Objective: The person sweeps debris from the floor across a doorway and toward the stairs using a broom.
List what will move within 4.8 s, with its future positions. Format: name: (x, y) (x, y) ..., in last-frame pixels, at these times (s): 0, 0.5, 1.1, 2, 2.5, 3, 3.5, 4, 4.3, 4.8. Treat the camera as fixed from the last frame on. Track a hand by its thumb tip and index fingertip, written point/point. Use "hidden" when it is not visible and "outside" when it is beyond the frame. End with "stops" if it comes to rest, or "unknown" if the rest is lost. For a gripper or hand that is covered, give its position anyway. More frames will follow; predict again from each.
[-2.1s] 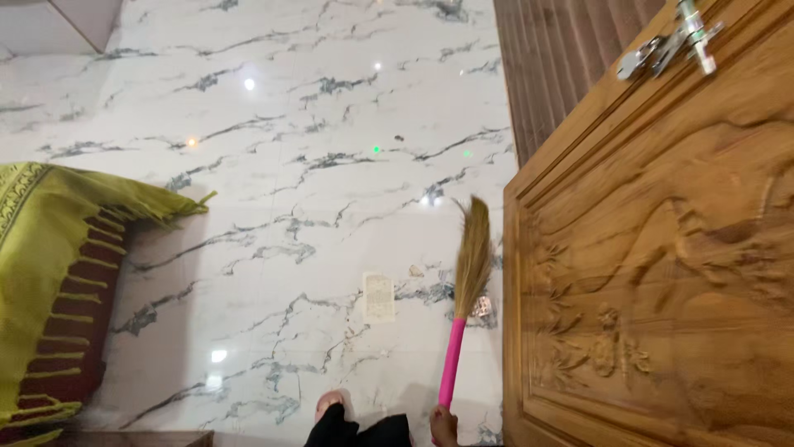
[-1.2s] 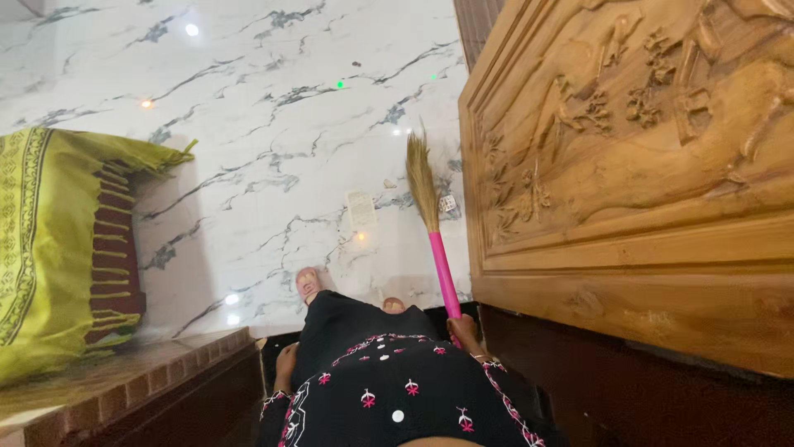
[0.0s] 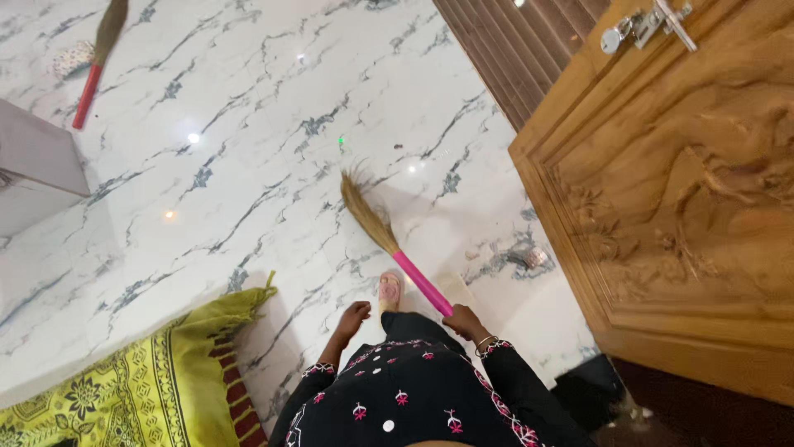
grass broom with pink handle: (395, 251) (312, 200) (385, 182) (327, 110) (385, 143) (376, 80) (275, 11) (264, 25) (287, 14) (277, 59)
left hand: (373, 301)/(374, 298) (357, 203)/(367, 219) (387, 224)/(386, 227) (336, 143)/(339, 159) (359, 164)/(359, 174) (330, 113)/(334, 117) (305, 41)/(309, 49) (293, 50)/(294, 57) (275, 59)/(273, 65) (245, 96)/(243, 99)
right hand: (441, 320)/(451, 324) (335, 221)/(334, 225) (367, 207)/(358, 208) (323, 148)/(321, 153) (352, 163)/(348, 163) (328, 113)/(334, 117) (297, 54)/(301, 57) (282, 49)/(275, 55) (258, 45)/(254, 50) (227, 77)/(224, 87)

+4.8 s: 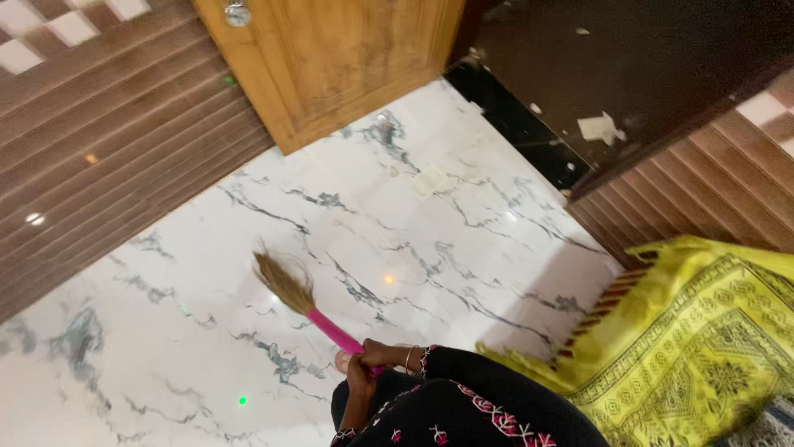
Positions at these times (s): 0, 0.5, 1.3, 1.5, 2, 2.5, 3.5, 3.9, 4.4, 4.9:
grass broom with pink handle: (311, 313) (352, 385) outside outside outside (239, 369) (202, 352) (173, 297) (110, 394) (169, 260)
left hand: (358, 345)/(364, 347) (398, 365)/(416, 363) (359, 415)/(369, 415) (342, 432)/(352, 432) (331, 429)/(330, 436) (291, 426)/(299, 428) (252, 369)/(258, 375) (213, 344)/(227, 346) (183, 350)/(194, 351) (208, 296)/(218, 304)
right hand: (351, 361)/(361, 365) (393, 387)/(396, 393) outside/(355, 442) outside (312, 446)/outside (283, 442)/(286, 423) (227, 387)/(225, 399) (199, 365)/(207, 347) (163, 372)/(172, 374) (168, 309)/(165, 318)

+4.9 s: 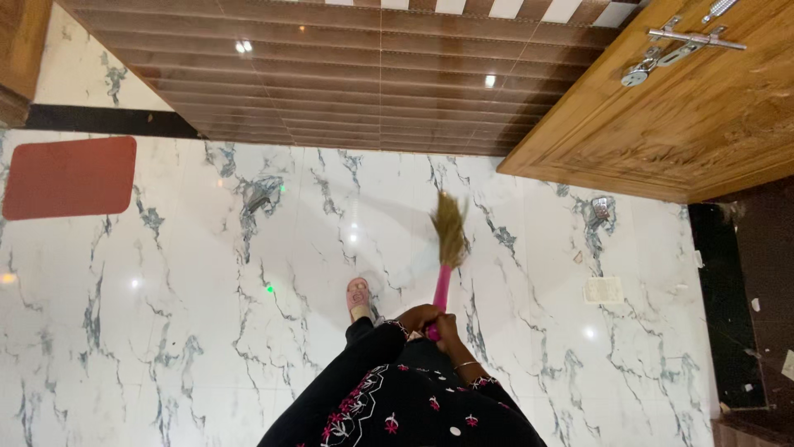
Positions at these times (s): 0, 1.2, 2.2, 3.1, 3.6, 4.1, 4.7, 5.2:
grass broom with pink handle: (445, 264) (423, 224) (500, 272) (566, 247) (635, 282) (686, 237) (675, 257) (713, 236)
left hand: (451, 315)/(448, 324) (427, 279)/(419, 288) (514, 329)/(507, 331) (583, 310)/(566, 325) (621, 328)/(609, 334) (658, 294)/(640, 305) (670, 302)/(661, 312) (702, 284)/(695, 298)
right hand: (429, 311)/(421, 316) (412, 264)/(401, 266) (506, 313)/(500, 312) (566, 302)/(554, 301) (618, 307)/(610, 303) (660, 285)/(660, 285) (665, 284)/(653, 282) (684, 278)/(686, 283)

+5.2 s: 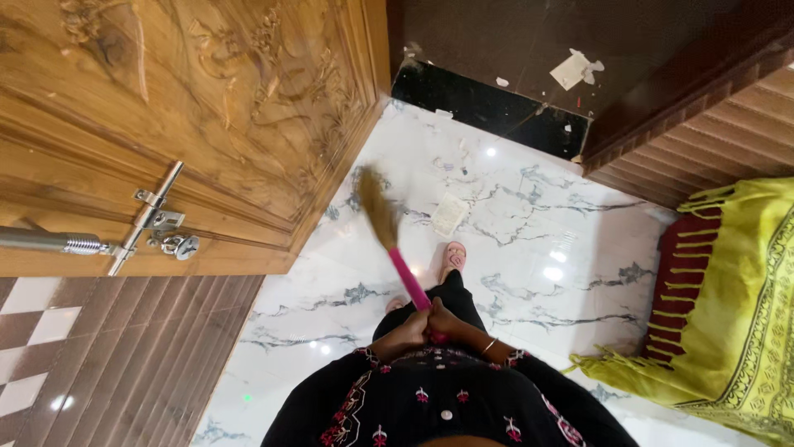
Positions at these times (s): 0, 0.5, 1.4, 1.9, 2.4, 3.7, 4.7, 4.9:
grass broom with pink handle: (392, 250) (395, 226) (424, 191) (465, 174) (445, 139) (448, 102) (440, 259) (387, 295)
left hand: (432, 300)/(444, 309) (438, 242)/(450, 251) (497, 212)/(505, 225) (496, 210)/(499, 221) (490, 190)/(496, 196) (459, 141)/(457, 150) (372, 281)/(363, 281) (352, 285)/(345, 283)
right hand: (420, 311)/(428, 303) (428, 245)/(427, 251) (485, 234)/(479, 228) (481, 211)/(482, 210) (483, 194)/(484, 190) (446, 134)/(440, 135) (366, 243)/(371, 251) (357, 262)/(355, 260)

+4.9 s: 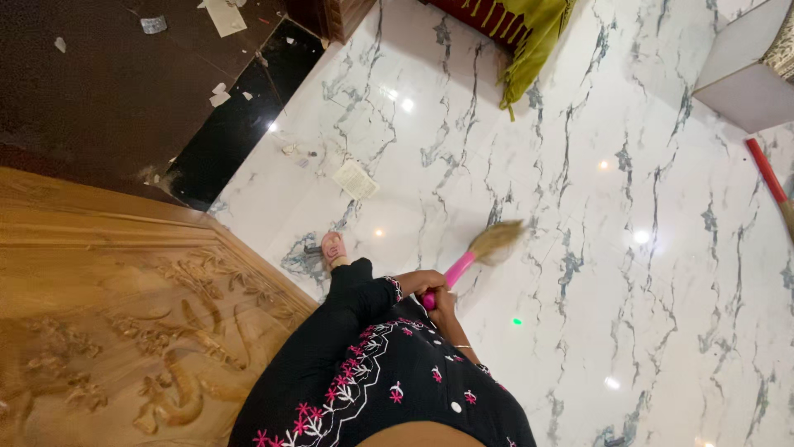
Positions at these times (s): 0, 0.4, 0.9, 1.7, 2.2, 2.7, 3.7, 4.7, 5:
grass broom with pink handle: (471, 255) (393, 259) (333, 233) (412, 234) (325, 197) (312, 135) (341, 139) (407, 137) (386, 109)
left hand: (455, 287)/(449, 295) (399, 288)/(404, 301) (365, 260)/(373, 274) (406, 271)/(403, 282) (352, 229)/(355, 239) (350, 202)/(348, 215) (374, 196)/(370, 213) (429, 172)/(428, 188) (430, 151)/(432, 164)
right hand: (435, 278)/(431, 281) (364, 295)/(360, 298) (338, 288)/(338, 287) (379, 271)/(378, 273) (327, 243)/(329, 243) (325, 216)/(338, 207) (356, 215)/(366, 203) (410, 190)/(417, 185) (421, 173)/(423, 160)

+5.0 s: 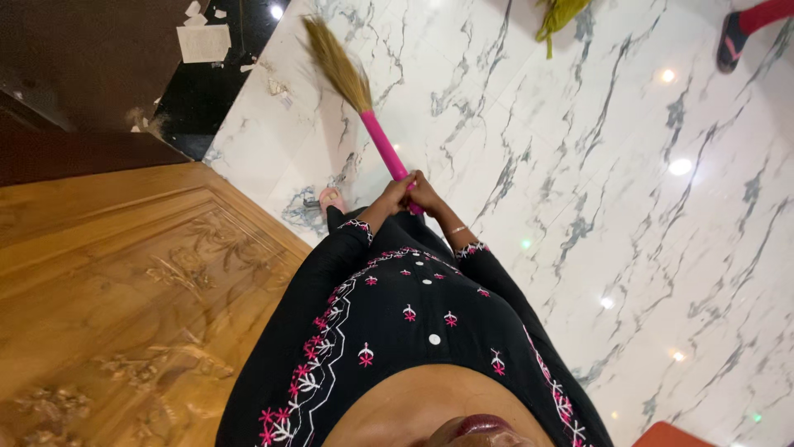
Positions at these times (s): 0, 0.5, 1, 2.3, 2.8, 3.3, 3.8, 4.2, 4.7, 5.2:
grass broom with pink handle: (367, 112) (501, 104) (445, 75) outside outside outside outside outside outside outside
left hand: (416, 168)/(418, 180) (487, 180)/(480, 190) (456, 129)/(453, 146) (504, 3)/(489, 15) outside outside outside outside outside outside
right hand: (402, 195)/(408, 174) (461, 188)/(473, 181) (429, 140)/(438, 139) (475, 14)/(473, 15) outside outside outside outside outside outside

